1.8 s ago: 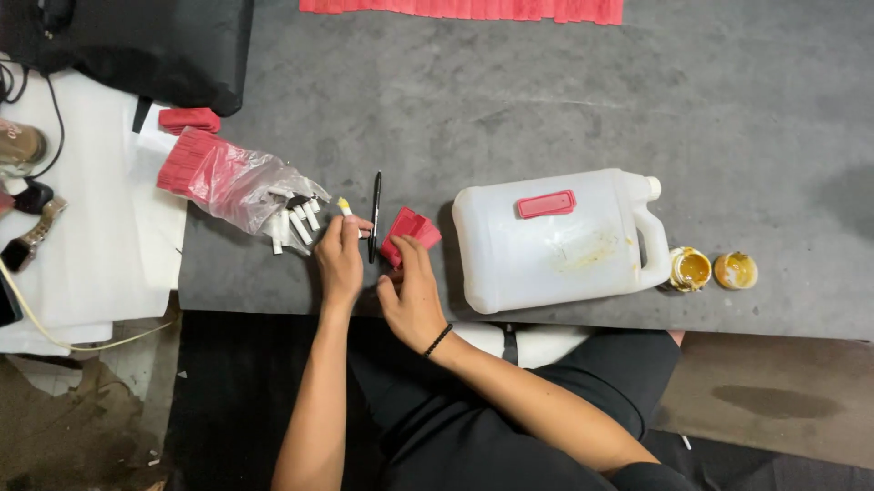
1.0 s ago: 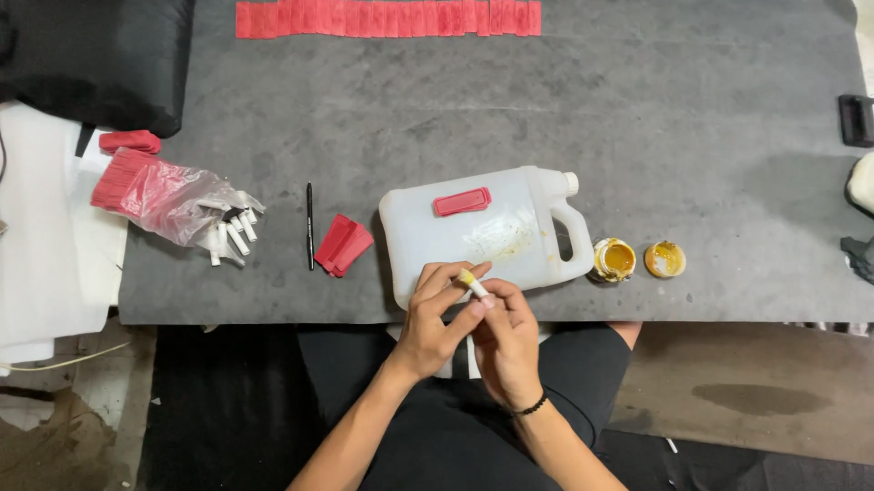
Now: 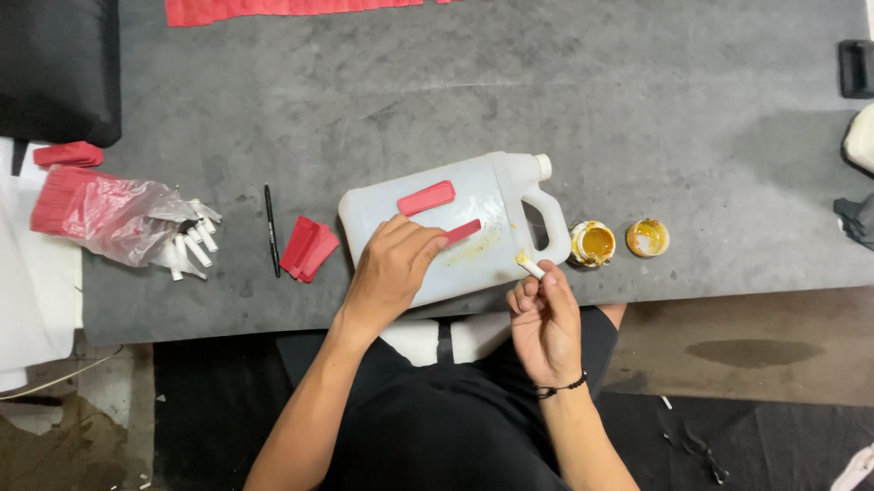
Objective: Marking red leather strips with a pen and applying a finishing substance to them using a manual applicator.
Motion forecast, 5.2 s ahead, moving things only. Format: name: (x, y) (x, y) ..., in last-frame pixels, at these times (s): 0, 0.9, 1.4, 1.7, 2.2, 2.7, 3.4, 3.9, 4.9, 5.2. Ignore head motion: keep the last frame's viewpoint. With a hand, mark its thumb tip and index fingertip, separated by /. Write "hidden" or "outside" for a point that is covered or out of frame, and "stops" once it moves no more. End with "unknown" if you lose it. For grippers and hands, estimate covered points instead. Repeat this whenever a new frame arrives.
white glue applicator with yellow tip: (531, 267) (612, 240) (618, 242) (626, 242) (624, 273) (729, 229) (479, 243) (495, 237) (467, 242) (470, 241)
left hand: (446, 241)/(448, 241) (443, 236)/(447, 229) (446, 239)/(451, 235) (444, 240)/(451, 235) (446, 240)/(454, 239) (441, 241)/(448, 238) (423, 235)/(433, 229) (419, 234)/(430, 228) stops
right hand: (548, 278)/(540, 264) (613, 238)/(614, 235) (618, 237)/(620, 236) (648, 230)/(638, 243) (645, 263)/(639, 265) (773, 237)/(760, 235) (489, 249)/(489, 240) (506, 245)/(503, 241) (475, 250)/(473, 245) (478, 248)/(476, 243)

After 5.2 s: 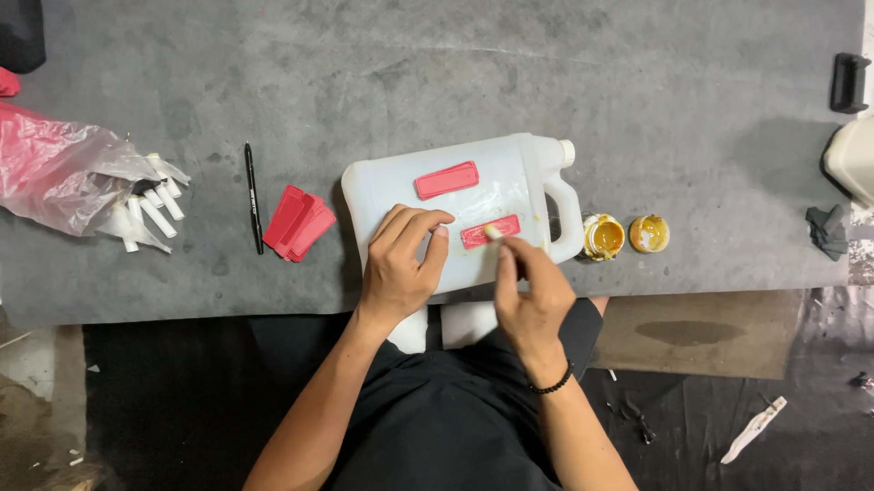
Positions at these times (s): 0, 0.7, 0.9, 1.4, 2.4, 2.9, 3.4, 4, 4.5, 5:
white glue applicator with yellow tip: (496, 236) (475, 245) (469, 233) (521, 222) (510, 222) (521, 225) (526, 224) (478, 252) (484, 233) (484, 233)
right hand: (503, 244)/(502, 239) (483, 252)/(480, 249) (478, 239)/(475, 234) (536, 229)/(532, 224) (518, 228)/(513, 222) (531, 232)/(526, 228) (535, 230)/(531, 225) (483, 263)/(477, 258) (493, 243)/(490, 238) (494, 239)/(489, 233)

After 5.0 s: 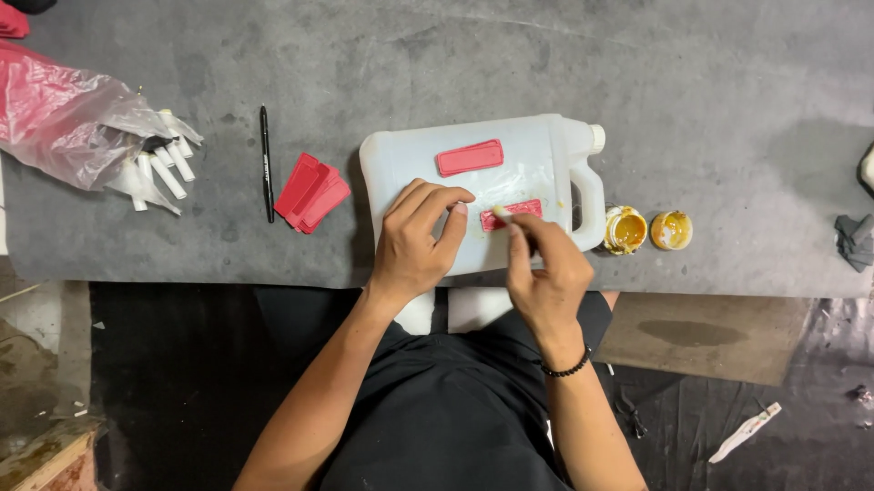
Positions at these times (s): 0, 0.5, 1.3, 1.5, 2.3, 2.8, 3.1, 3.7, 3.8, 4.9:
white glue applicator with yellow tip: (504, 215) (498, 221) (544, 219) (488, 223) (542, 238) (586, 209) (585, 210) (523, 228) stops
left hand: (460, 200)/(474, 199) (458, 200)/(472, 199) (460, 200)/(473, 199) (462, 200)/(475, 199) (468, 213)/(477, 209) (471, 224)/(483, 219) (491, 232)/(492, 226) (486, 225)/(487, 228) (487, 226)/(486, 229) (478, 229)/(482, 225)
right hand: (514, 223)/(510, 216) (510, 230)/(504, 223) (556, 230)/(555, 224) (497, 234)/(493, 229) (567, 247)/(564, 241) (605, 221)/(602, 215) (605, 222)/(603, 215) (535, 230)/(531, 222) (537, 231)/(533, 225) (538, 236)/(535, 232)

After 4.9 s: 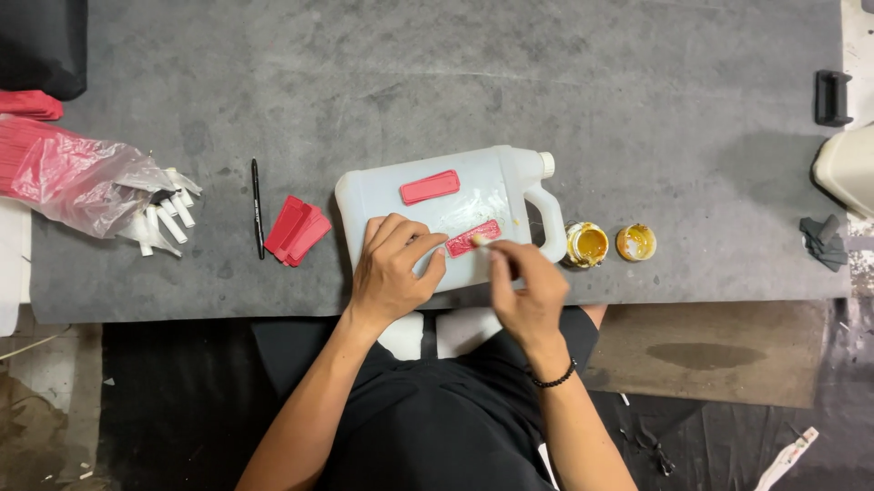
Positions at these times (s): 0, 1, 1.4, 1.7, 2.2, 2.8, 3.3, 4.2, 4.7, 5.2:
white glue applicator with yellow tip: (485, 241) (536, 237) (543, 233) (543, 233) (543, 234) (542, 234) (543, 234) (544, 235) (540, 219) (530, 207)
red leather strip: (472, 239) (472, 238) (473, 239) (476, 243) (477, 242) (480, 242) (472, 234) (473, 246) (419, 137) (420, 117)
left hand: (440, 246)/(444, 243) (437, 247)/(442, 247) (441, 249)/(447, 249) (452, 266)/(449, 251) (462, 274)/(459, 258) (459, 262)/(465, 251) (450, 250)/(457, 231) (457, 262)/(458, 246) (400, 153)/(385, 129) (396, 113)/(392, 88)
right hand: (494, 248)/(490, 244) (556, 248)/(552, 242) (561, 245)/(559, 238) (560, 245)/(559, 238) (560, 245)/(559, 237) (559, 246)/(558, 237) (560, 246)/(558, 236) (561, 247)/(559, 238) (556, 232)/(557, 222) (547, 215)/(544, 207)

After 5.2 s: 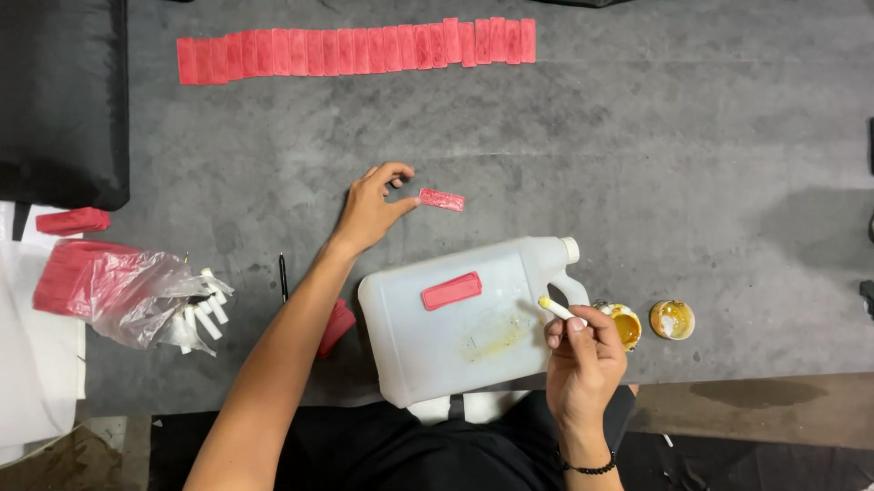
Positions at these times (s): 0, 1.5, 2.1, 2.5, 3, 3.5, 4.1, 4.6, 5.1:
white glue applicator with yellow tip: (557, 310) (647, 343) (694, 356) (647, 370) (677, 374) (516, 355) (489, 360) (474, 358) (477, 357)
red leather strip: (451, 291) (503, 342) (500, 340) stops
left hand: (417, 199)/(412, 177) (483, 358)/(482, 336) (484, 358)/(485, 345) (487, 357)/(484, 346) (465, 357)/(469, 340) (449, 350)/(454, 337) (441, 348)/(450, 339) (436, 346)/(446, 339) (435, 343)/(445, 339)
right hand: (575, 321)/(572, 310) (652, 344)/(656, 339) (701, 360)/(699, 354) (661, 371)/(663, 365) (689, 380)/(691, 373) (523, 361)/(521, 354) (500, 365)/(498, 360) (485, 364)/(482, 359) (490, 361)/(488, 355)

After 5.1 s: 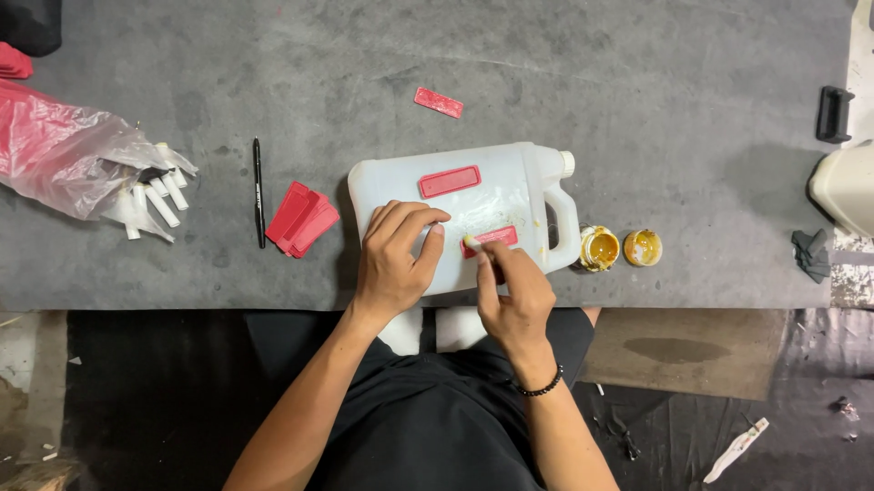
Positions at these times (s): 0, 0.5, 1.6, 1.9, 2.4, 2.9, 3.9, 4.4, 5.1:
white glue applicator with yellow tip: (475, 245) (518, 241) (478, 254) (488, 252) (478, 253) (473, 258) (474, 251) (508, 234) (626, 249)
right hand: (488, 250)/(487, 243) (523, 245)/(522, 240) (491, 257)/(486, 251) (495, 256)/(493, 251) (487, 255)/(483, 250) (486, 262)/(482, 257) (490, 256)/(489, 251) (516, 238)/(512, 235) (638, 253)/(638, 248)

